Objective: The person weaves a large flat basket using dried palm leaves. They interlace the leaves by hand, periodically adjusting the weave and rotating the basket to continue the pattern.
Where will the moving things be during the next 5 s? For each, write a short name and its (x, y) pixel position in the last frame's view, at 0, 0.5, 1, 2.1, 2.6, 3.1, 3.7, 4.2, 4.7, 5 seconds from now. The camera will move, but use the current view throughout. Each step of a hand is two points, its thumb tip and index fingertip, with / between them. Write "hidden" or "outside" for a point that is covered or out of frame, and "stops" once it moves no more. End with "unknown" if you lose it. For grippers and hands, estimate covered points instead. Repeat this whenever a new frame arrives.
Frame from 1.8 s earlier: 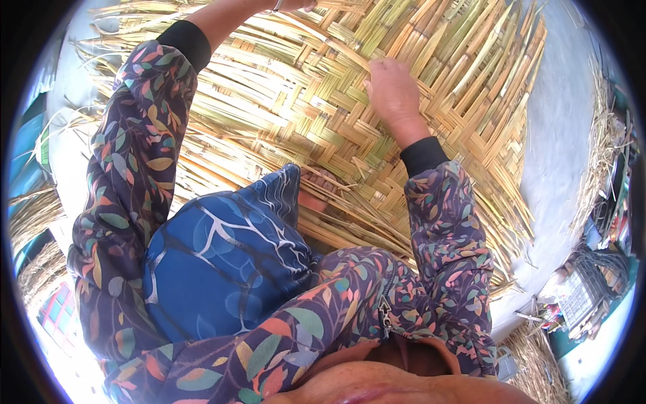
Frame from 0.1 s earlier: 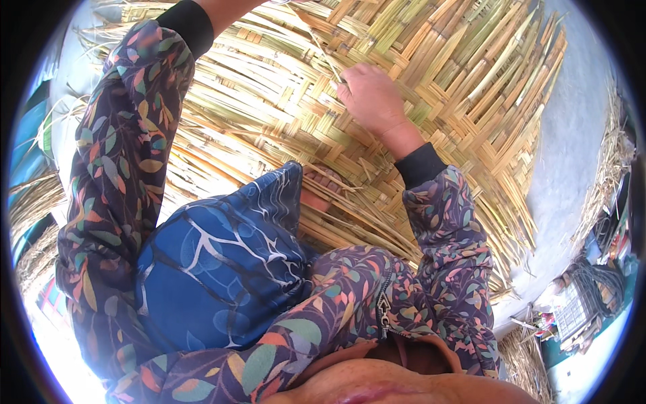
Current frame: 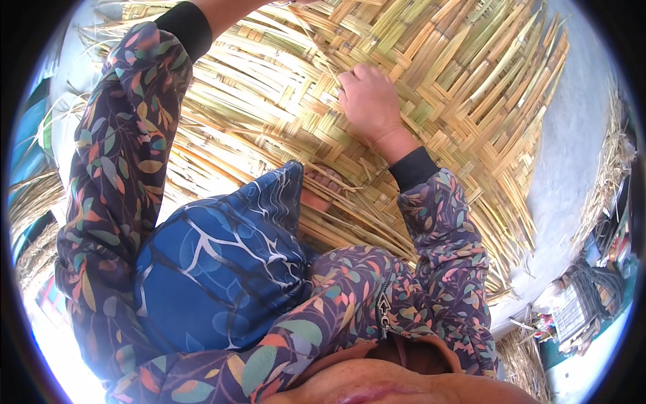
thin tan palm strip: (315, 43) (314, 47) (292, 38) hidden hidden hidden hidden hidden hidden hidden
bunch of green palm strips: hidden hidden hidden (400, 25) (403, 15) (395, 24) (382, 30) (382, 30) (382, 30) hidden
tan palm strip: hidden hidden hidden outside outside outside (313, 27) (319, 27) stops
left hand: (314, 0)/outside outside outside outside outside/(372, 1) (340, 4)/(334, 5) (331, 2)/(332, 1) (329, 10)/(331, 8) (332, 24)/(327, 6) (345, 27)/outside
right hand: (343, 89)/(346, 86) (346, 92)/(345, 87) (336, 93)/(340, 82) outside outside (406, 25)/(400, 21) (398, 47)/(396, 46) (390, 57)/(393, 51) (391, 55)/(388, 55) (393, 48)/(392, 52)

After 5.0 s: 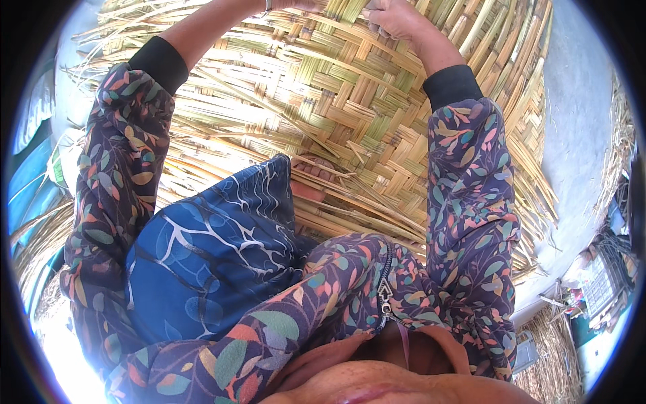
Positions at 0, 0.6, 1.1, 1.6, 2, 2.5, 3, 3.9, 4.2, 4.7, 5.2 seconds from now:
left hand: (312, 5)/outside (317, 13)/outside (318, 15)/(302, 3) (315, 13)/(298, 2) (294, 5)/outside outside outside outside (272, 8)/outside (268, 3)/outside outside
right hand: (367, 16)/(368, 20) (359, 26)/(366, 32) (366, 32)/(372, 33) (363, 27)/(372, 31) (361, 25)/(367, 29) (361, 28)/(365, 31) (360, 24)/(364, 31) (377, 31)/(380, 35) (369, 33)/(377, 29) (371, 43)/(368, 27) (371, 44)/(367, 24)

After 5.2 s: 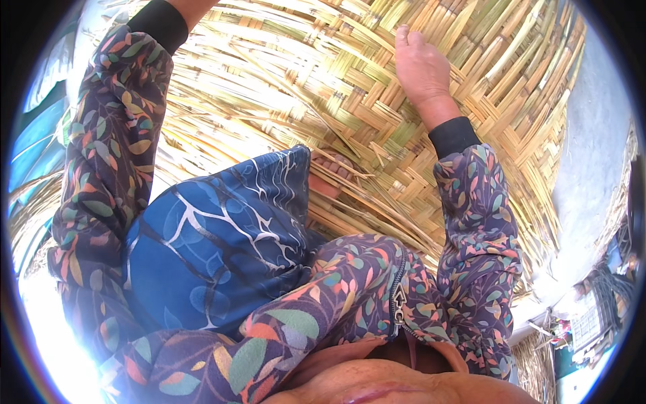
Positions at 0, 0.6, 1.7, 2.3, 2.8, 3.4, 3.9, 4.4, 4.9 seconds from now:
long dried palm strip: hidden hidden hidden (272, 45) outside hidden (437, 45) (413, 52) (424, 60)
left hand: outside outside (333, 32)/(336, 12) (157, 3)/outside unknown
right hand: (407, 50)/(406, 29) (395, 44)/(396, 29) (398, 65)/(400, 66) (401, 152)/(401, 142) (495, 148)/(506, 118) unknown

